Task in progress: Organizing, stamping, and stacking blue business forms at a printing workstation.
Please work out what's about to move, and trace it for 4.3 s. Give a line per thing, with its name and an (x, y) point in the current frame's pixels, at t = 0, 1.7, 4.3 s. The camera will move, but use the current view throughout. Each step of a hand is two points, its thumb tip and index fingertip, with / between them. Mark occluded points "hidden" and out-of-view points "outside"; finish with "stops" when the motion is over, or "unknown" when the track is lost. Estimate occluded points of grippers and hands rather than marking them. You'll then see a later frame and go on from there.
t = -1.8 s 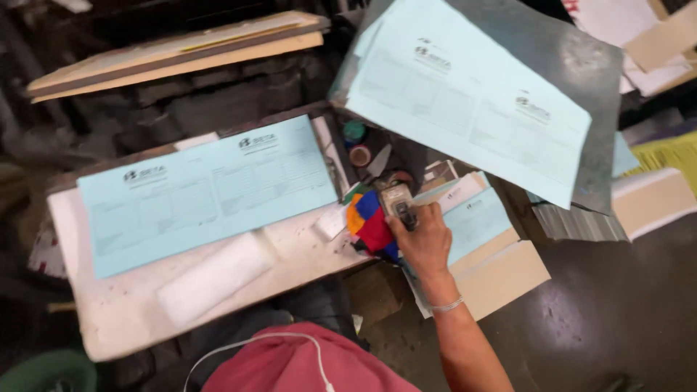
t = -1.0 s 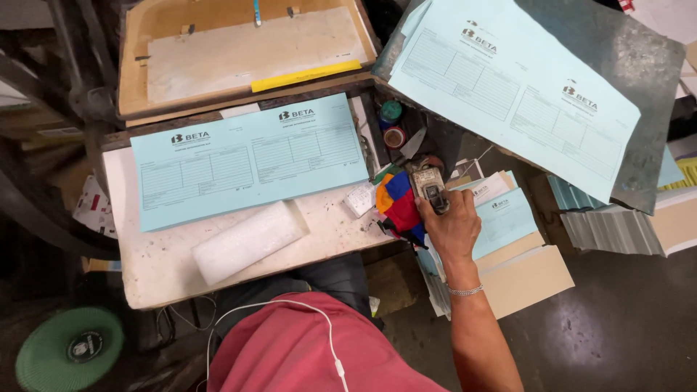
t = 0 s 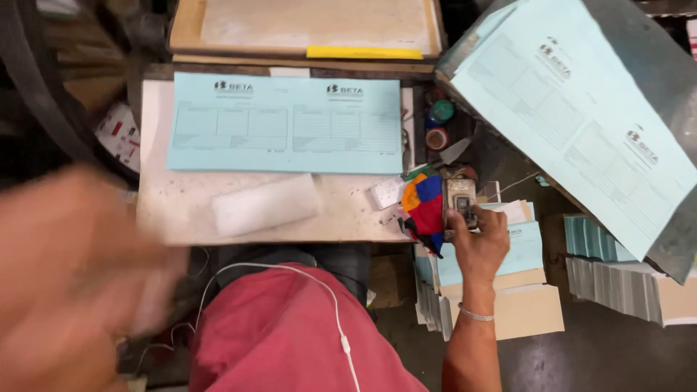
light blue BETA form sheet: (577, 125) (577, 125) (525, 105)
left hand: (156, 216)/(160, 171) (302, 228)/(305, 205) (115, 164)/(62, 101)

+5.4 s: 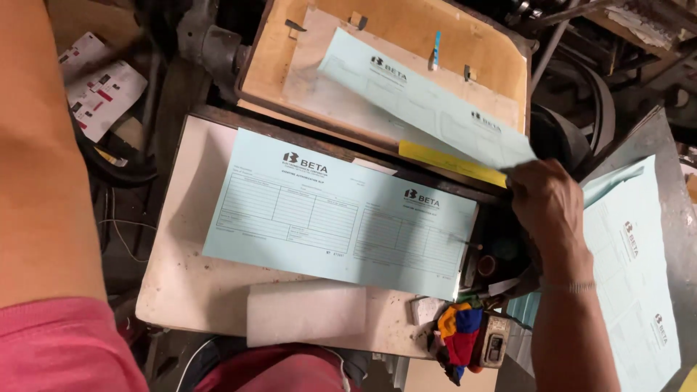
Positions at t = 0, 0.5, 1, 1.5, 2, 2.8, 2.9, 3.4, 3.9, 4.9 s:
light blue BETA form sheet: (427, 107) (408, 110) stops
right hand: (517, 179)/(512, 174) (455, 226)/(468, 197) (474, 364)/(511, 357) (479, 372)/(505, 361) (479, 375)/(505, 364) (467, 378)/(483, 369) (434, 368)/(441, 359) (383, 346)/(385, 345) (383, 342)/(387, 343) (391, 344)/(397, 345)

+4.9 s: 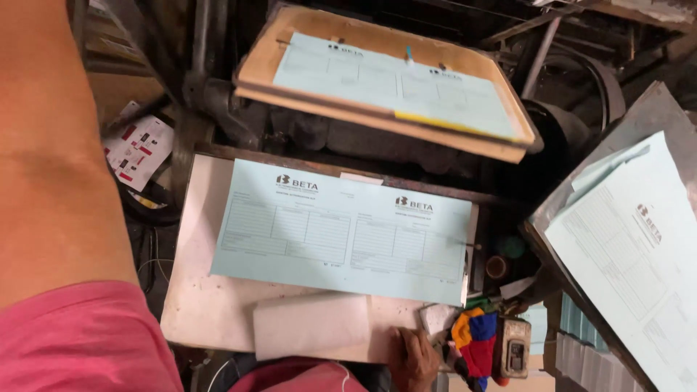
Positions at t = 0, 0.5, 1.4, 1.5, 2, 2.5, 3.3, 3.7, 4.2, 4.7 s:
light blue BETA form sheet: (643, 267) (643, 267) (643, 267) (643, 267) (631, 279) (610, 263) (605, 274) (579, 293) (540, 257) (506, 248)
right hand: (395, 330)/(400, 331) (407, 321)/(410, 325) (418, 194)/(436, 170) (484, 224)/(508, 206) (591, 303)/(599, 291) (594, 319)/(595, 310) (577, 309)/(580, 302) (535, 309)/(533, 306) (597, 358)/(582, 342) (583, 345)/(565, 328)

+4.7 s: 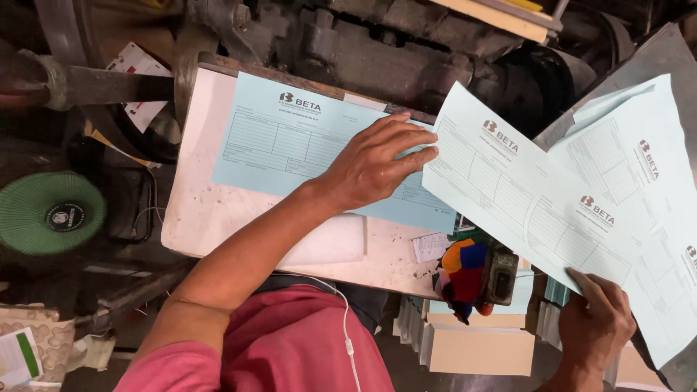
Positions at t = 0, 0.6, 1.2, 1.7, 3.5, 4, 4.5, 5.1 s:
light blue BETA form sheet: hidden (397, 43) (351, 168) (355, 159) (346, 144) stops
light blue BETA form sheet: (527, 198) (503, 138) (419, 58) (401, 51) hidden hidden hidden hidden
light blue BETA form sheet: (648, 201) (648, 201) (648, 201) (648, 201) (648, 201) (648, 201) (648, 201) (610, 198)
left hand: (414, 164)/(437, 153) (360, 70)/(355, 17) (250, 180)/(268, 167) (280, 213)/(230, 164) unknown
right hand: (588, 295)/(573, 279) (580, 220)/(566, 218) (504, 98)/(502, 97) (456, 126)/(463, 89) (394, 276)/(399, 279) (398, 272)/(403, 275) (453, 264)/(461, 260) (556, 208)/(560, 191)

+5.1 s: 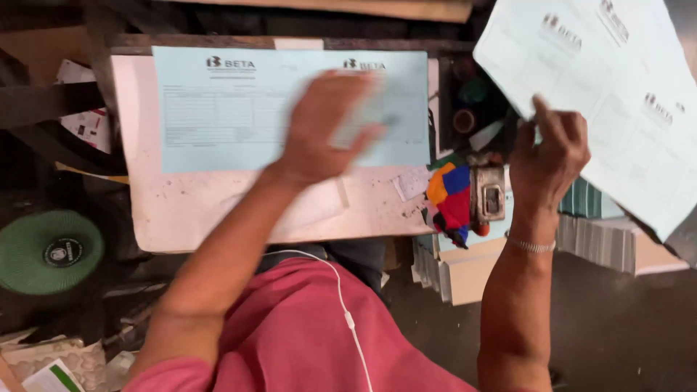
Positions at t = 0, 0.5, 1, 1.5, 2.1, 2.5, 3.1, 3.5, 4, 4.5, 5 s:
light blue BETA form sheet: hidden outside (292, 99) (297, 106) (294, 114) (294, 114) (294, 114) (294, 114) (294, 114) (294, 114) hidden
light blue BETA form sheet: (594, 98) (470, 62) outside outside hidden hidden hidden hidden hidden outside (291, 117)
light blue BETA form sheet: (648, 44) (648, 44) (648, 44) (648, 44) (648, 44) (609, 117) (604, 127) (546, 151) (497, 124) (405, 16) outside
left hand: (375, 129)/(370, 88) (297, 32)/outside (187, 134)/(206, 114) (237, 191)/(199, 142) (237, 179)/(185, 130) (234, 176)/(173, 128) (234, 174)/(165, 123) (399, 145)/(430, 113) (341, 79)/(346, 88) (259, 36)/outside (196, 160)/(204, 138)
right hand: (534, 125)/(535, 104) (554, 135)/(543, 136) (464, 13)/(462, 7) (421, 40)/(418, 0) (557, 161)/(625, 116) (569, 143)/(580, 128) (572, 151)/(570, 141) (518, 165)/(512, 160) (578, 212)/(562, 206) (538, 96)/(523, 99) outside

